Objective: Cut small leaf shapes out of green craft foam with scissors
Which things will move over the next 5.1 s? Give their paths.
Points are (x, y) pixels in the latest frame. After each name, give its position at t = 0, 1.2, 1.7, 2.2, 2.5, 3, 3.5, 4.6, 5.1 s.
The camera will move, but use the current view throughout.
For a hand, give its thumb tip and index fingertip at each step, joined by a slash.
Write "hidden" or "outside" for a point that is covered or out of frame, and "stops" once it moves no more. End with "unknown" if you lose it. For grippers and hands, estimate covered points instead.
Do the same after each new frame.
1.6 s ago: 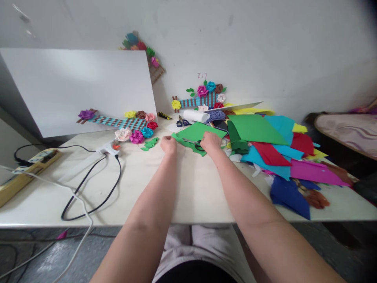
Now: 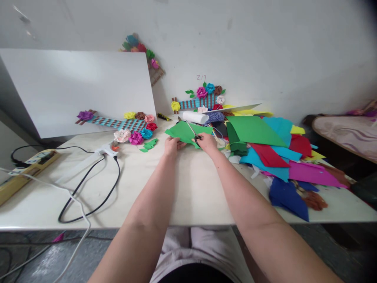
black-handled scissors: (195, 135) (193, 146) (191, 143) stops
green craft foam sheet: (188, 131) (179, 129) (178, 129) (181, 130) stops
left hand: (181, 139)/(178, 136) (174, 134)/(174, 132) (175, 136)/(174, 133) (177, 136)/(176, 136) (177, 136)/(176, 135) (175, 137)/(174, 135) stops
right hand: (194, 139)/(197, 136) (189, 151)/(197, 153) (187, 144)/(192, 150) (186, 140)/(189, 148) (187, 140)/(189, 147) (185, 142)/(187, 148) (185, 141)/(186, 147) (185, 145)/(189, 148) (187, 146)/(189, 149)

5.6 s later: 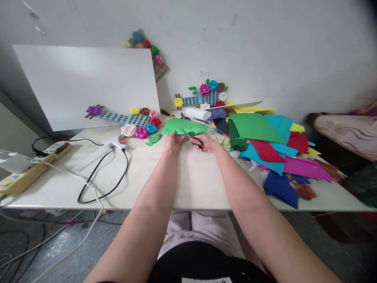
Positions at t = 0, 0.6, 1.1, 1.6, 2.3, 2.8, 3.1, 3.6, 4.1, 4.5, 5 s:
left hand: (175, 131)/(178, 128) (175, 130)/(177, 128) (175, 130)/(177, 128) (176, 130)/(177, 127) (175, 131)/(177, 127) (174, 130)/(177, 127) (170, 129)/(170, 125) (171, 129)/(170, 125) (171, 129)/(170, 124) (174, 128)/(175, 126) (176, 128)/(176, 126)
right hand: (190, 139)/(191, 144) (190, 141)/(191, 144) (188, 140)/(190, 144) (188, 139)/(190, 144) (188, 139)/(190, 144) (189, 140)/(191, 144) (180, 143)/(189, 146) (181, 146)/(186, 140) (181, 145)/(185, 136) (185, 141)/(190, 143) (190, 142)/(193, 145)

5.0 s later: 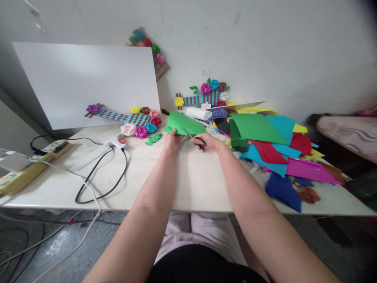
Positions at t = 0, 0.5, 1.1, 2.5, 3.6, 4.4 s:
green craft foam sheet: (184, 124) (183, 121) (185, 118) (196, 116) (198, 114) (198, 117)

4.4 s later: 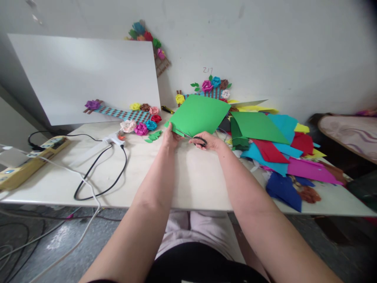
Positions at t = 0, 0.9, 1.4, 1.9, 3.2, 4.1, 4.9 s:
black-handled scissors: (191, 138) (194, 140) (193, 135) (193, 134) (195, 133) stops
green craft foam sheet: (199, 115) (203, 108) (193, 120) (197, 116) (198, 114) (200, 113) (204, 113)
left hand: (172, 122)/(178, 123) (175, 121)/(181, 123) (177, 126)/(179, 127) (187, 128)/(180, 124) (188, 127)/(181, 120) (189, 127)/(183, 120) (192, 128)/(187, 119)
right hand: (191, 140)/(190, 144) (193, 143)/(196, 146) (189, 139)/(194, 141) (186, 137)/(191, 139) (191, 137)/(195, 139) (193, 137)/(197, 139) (194, 135)/(199, 139)

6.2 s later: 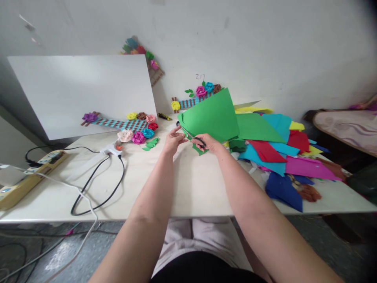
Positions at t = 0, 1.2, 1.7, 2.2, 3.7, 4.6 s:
green craft foam sheet: (211, 119) (207, 123) (206, 124) (204, 125) (202, 134) (203, 135)
left hand: (186, 136)/(182, 127) (184, 137)/(178, 129) (186, 136)/(183, 137) stops

